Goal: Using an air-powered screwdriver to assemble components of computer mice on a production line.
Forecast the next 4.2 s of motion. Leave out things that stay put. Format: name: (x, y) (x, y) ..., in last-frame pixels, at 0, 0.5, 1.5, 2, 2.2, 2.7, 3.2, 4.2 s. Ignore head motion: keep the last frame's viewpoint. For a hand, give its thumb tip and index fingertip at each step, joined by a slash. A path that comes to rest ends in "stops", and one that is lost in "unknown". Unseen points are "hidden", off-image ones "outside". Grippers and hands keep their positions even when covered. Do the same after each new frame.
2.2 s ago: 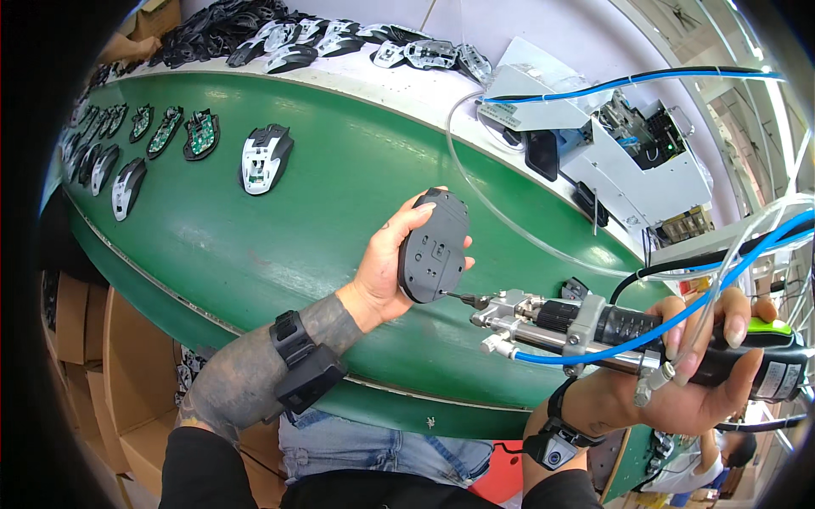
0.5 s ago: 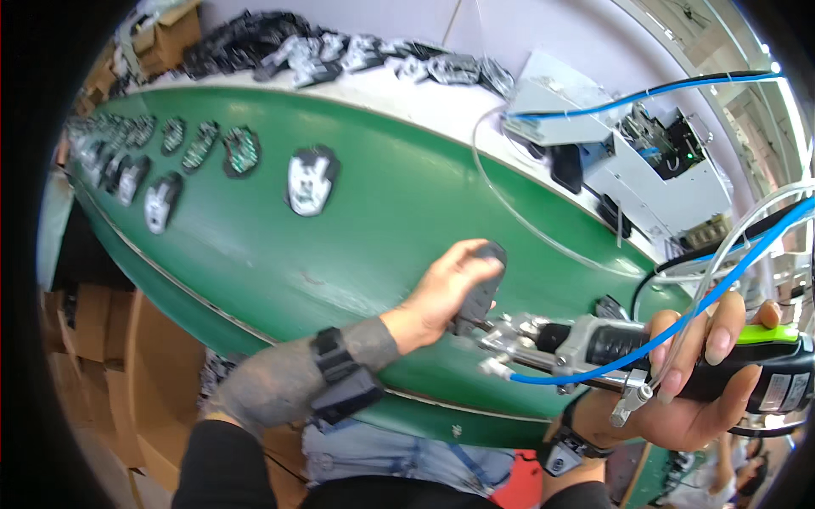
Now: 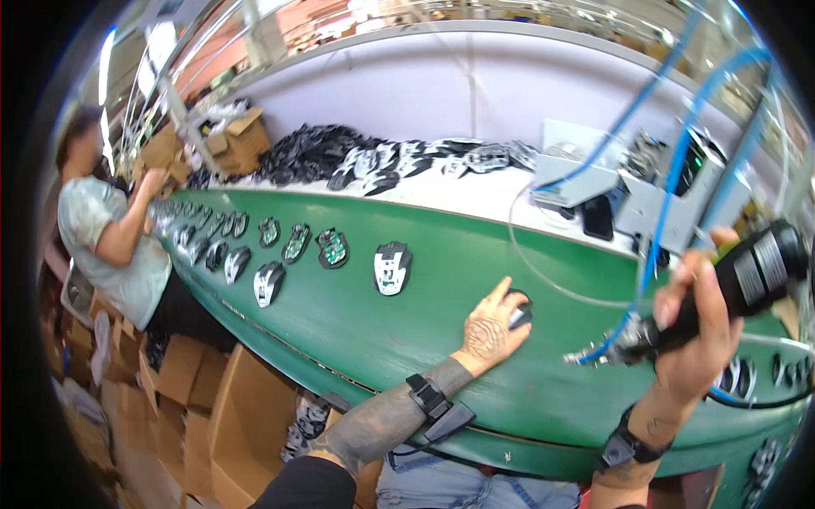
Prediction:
air-powered screwdriver: (694, 309) (645, 211) (634, 219) (672, 285) (646, 286) (652, 290) (657, 298) (626, 312)
black and white mouse: (517, 309) (548, 313) stops
black and white mouse: (392, 267) (424, 279) (495, 303) (495, 313) (484, 318) (491, 320) (490, 316) (461, 290)
left hand: (520, 327)/(520, 303) (391, 259)/(382, 236) (469, 266)/(481, 254) (486, 283)/(512, 278) (483, 288)/(511, 285) (488, 289)/(515, 286) (484, 286)/(508, 285) (463, 263)/(478, 257)
right hand: (701, 266)/(708, 226) (625, 220)/(643, 184) (590, 214)/(623, 183) (699, 252)/(690, 225) (692, 251)/(684, 224) (707, 264)/(694, 234) (730, 272)/(720, 234) (739, 295)/(715, 248)

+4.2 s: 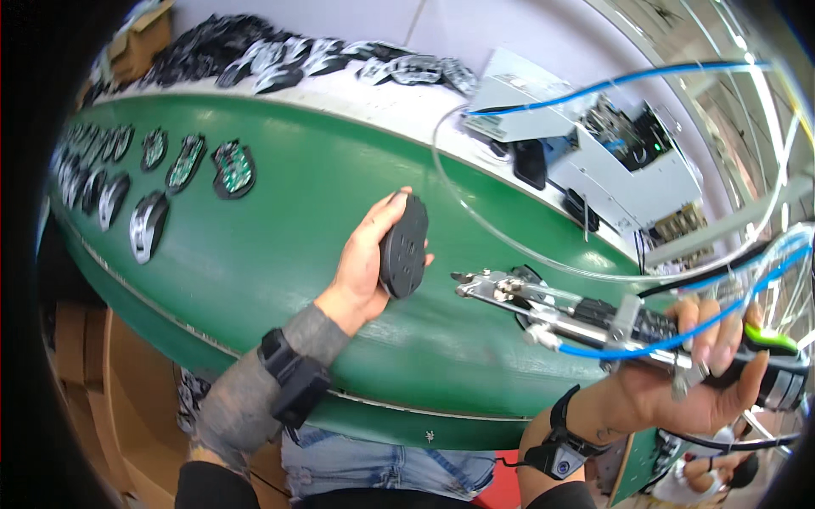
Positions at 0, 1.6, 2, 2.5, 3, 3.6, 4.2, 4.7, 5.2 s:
air-powered screwdriver: (643, 333) (612, 347) (642, 347) (724, 335) (747, 293) (716, 300) (741, 285) (684, 182) (681, 218)
black and white mouse: (404, 246) (411, 262) (427, 267) (504, 324) stops
black and white mouse shell: (148, 227) (148, 227) (148, 227) (153, 220) (256, 170) (270, 183) (279, 192) (260, 180) (252, 202)
left hand: (403, 205)/(418, 198) (404, 217)/(427, 207) (441, 234)/(445, 211) (177, 225)/(159, 192) (273, 152)/(249, 132) (292, 163)/(275, 133) (295, 168)/(284, 139) (272, 169)/(280, 137) (285, 180)/(281, 148)
right hand: (761, 366)/(753, 314) (766, 383)/(752, 299) (747, 339)/(731, 277) (746, 313)/(734, 273) (726, 276)/(721, 261) (721, 265)/(707, 244) (704, 255)/(699, 239) (670, 217)/(688, 162) (673, 214)/(684, 184)

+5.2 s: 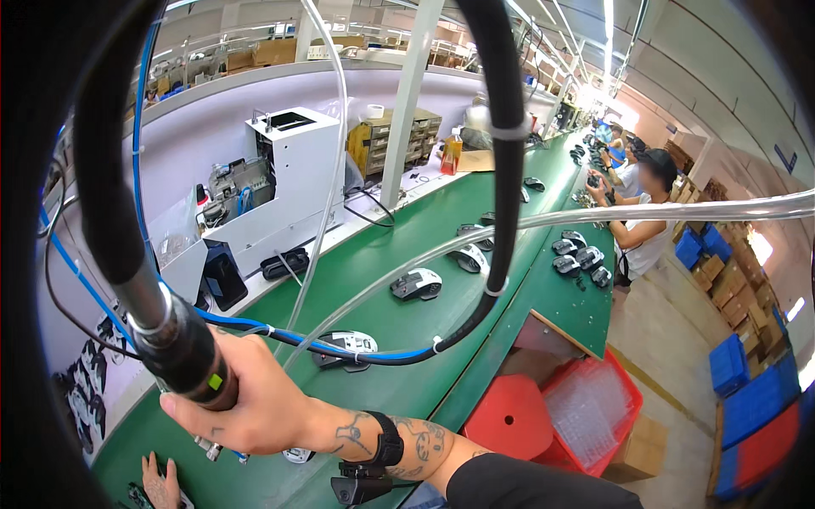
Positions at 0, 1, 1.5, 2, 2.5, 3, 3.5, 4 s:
air-powered screwdriver: (194, 366) (229, 375) (227, 353) (227, 360) (218, 364) (217, 345) (219, 366) (208, 376)
black and white mouse shell: (178, 498) (164, 478) (169, 470) (158, 497) stops
black and white mouse shell: hidden hidden hidden hidden (146, 505) (151, 498) (153, 493) (213, 459)
left hand: (170, 470)/(149, 454) (185, 471)/(156, 453) (189, 462)/(164, 448) unknown
right hand: (176, 401)/(169, 356) (195, 360)/(196, 346) (191, 338)/(193, 325) (190, 341)/(197, 337) (184, 347)/(193, 344) (185, 335)/(195, 335) (182, 337)/(186, 325) (172, 347)/(174, 335)

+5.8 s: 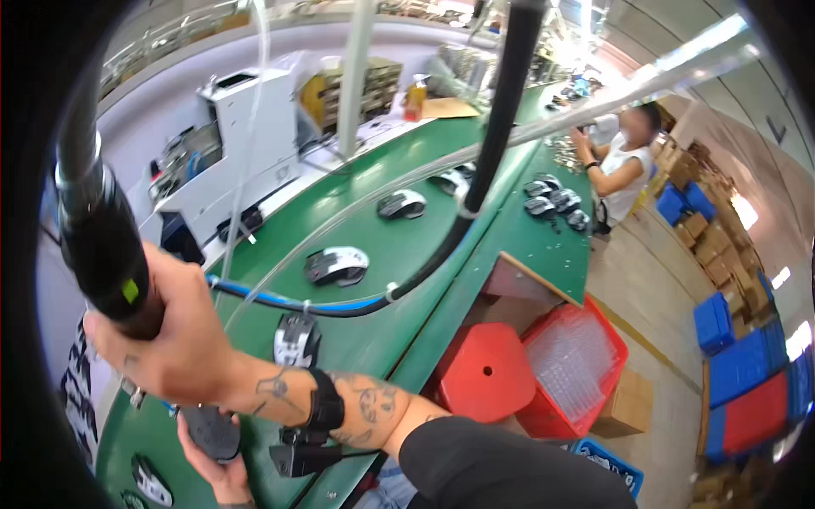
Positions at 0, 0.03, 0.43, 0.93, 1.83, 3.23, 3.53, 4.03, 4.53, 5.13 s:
air-powered screwdriver: (117, 280) (127, 268) (132, 299) (181, 322) (176, 369) (159, 413) (155, 423) (156, 431) (127, 391) (116, 314)
black and white mouse shell: (152, 481) (152, 481) (152, 481) (152, 481) (152, 481) (152, 481) (152, 481) (152, 481) (152, 481) (160, 441)
black and white mouse shell: (211, 430) (209, 428) (223, 430) (250, 408) (215, 410) (220, 411) (216, 414) (217, 417) (263, 394) (263, 394)
left hand: (181, 415)/(196, 400) (176, 414)/(192, 399) (191, 411)/(208, 398) (209, 398)/(224, 370) (179, 402)/(184, 380) (181, 411)/(187, 389) (178, 415)/(182, 391) (176, 418)/(178, 391) (206, 406)/(167, 395) (184, 432)/(159, 418)
right hand: (110, 318)/(112, 277) (110, 311)/(111, 264) (112, 330)/(102, 273) (150, 267)/(142, 266) (129, 308)/(111, 289) (113, 369)/(104, 342) (109, 384)/(99, 355) (96, 394)/(84, 354) (92, 364)/(99, 330) (88, 290)/(98, 278)

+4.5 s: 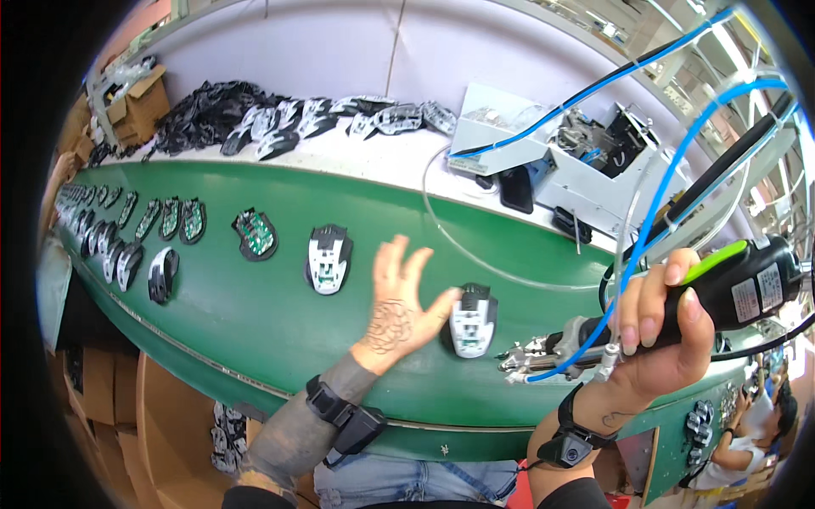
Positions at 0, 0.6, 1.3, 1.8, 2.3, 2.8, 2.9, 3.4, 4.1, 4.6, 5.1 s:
air-powered screwdriver: (662, 316) (700, 295) (685, 295) (690, 287) (695, 290) (687, 285) (692, 286) (671, 274) (675, 271) (705, 320) (696, 313)
black and white mouse shell: (327, 258) (376, 264) (461, 310) (464, 310) (463, 306) (474, 313) (476, 315) (435, 270) (446, 268) (423, 296) (399, 283)
left hand: (450, 295)/(428, 251) (380, 275)/(375, 243) (421, 278)/(455, 279) (418, 278)/(458, 279) (423, 276)/(453, 282) (430, 285)/(466, 285) (432, 286)/(469, 286) (391, 242)/(420, 240) (392, 242)/(438, 241) (400, 263)/(431, 266) (420, 278)/(416, 248)
right hand: (694, 298)/(674, 271) (703, 266)/(683, 247) (702, 263)/(685, 239) (706, 255)/(684, 245) (753, 289)/(740, 261) (748, 259)/(725, 223) (749, 261)/(725, 225) (731, 221)/(691, 188) (732, 243)/(694, 200) (809, 278)/(768, 201) (782, 226)/(710, 172)

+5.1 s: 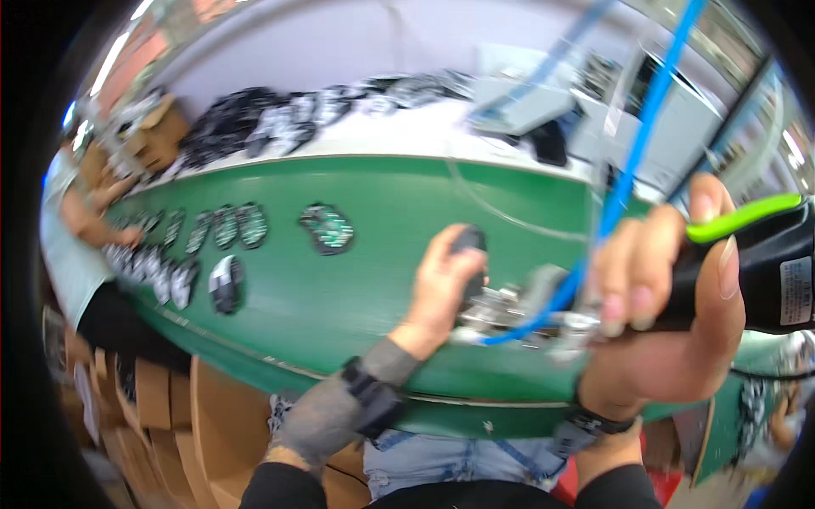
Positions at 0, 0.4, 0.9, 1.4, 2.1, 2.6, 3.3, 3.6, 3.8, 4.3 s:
air-powered screwdriver: (669, 286) (738, 292) (754, 295) (745, 295) (743, 273) (729, 271) (722, 276) (718, 282) (714, 283) (704, 272)
black and white mouse shell: (469, 265) (484, 279) (534, 298) stops
black and white mouse shell: (227, 284) (227, 284) (265, 286) (298, 231) (367, 220) (371, 224) (365, 236) stops
black and white mouse shell: (185, 282) (185, 282) (185, 282) (185, 282) (185, 282) (185, 282) (202, 265) (265, 218) (283, 218) (297, 229)
left hand: (479, 255)/(471, 228) (498, 280)/(485, 239) (261, 309)/(263, 273) (315, 220)/(291, 205) (378, 233)/(378, 197) (383, 231)/(387, 201) (216, 261)/(194, 250) (276, 205)/(253, 197) (299, 214)/(279, 197) (317, 222)/(295, 201)
right hand: (735, 234)/(684, 193) (784, 253)/(767, 225) (775, 255)/(761, 221) (761, 258)/(751, 218) (755, 228)/(742, 203) (748, 226)/(737, 200) (734, 230)/(729, 198) (716, 246)/(716, 213) (717, 246)/(714, 214) (714, 230)/(706, 194)

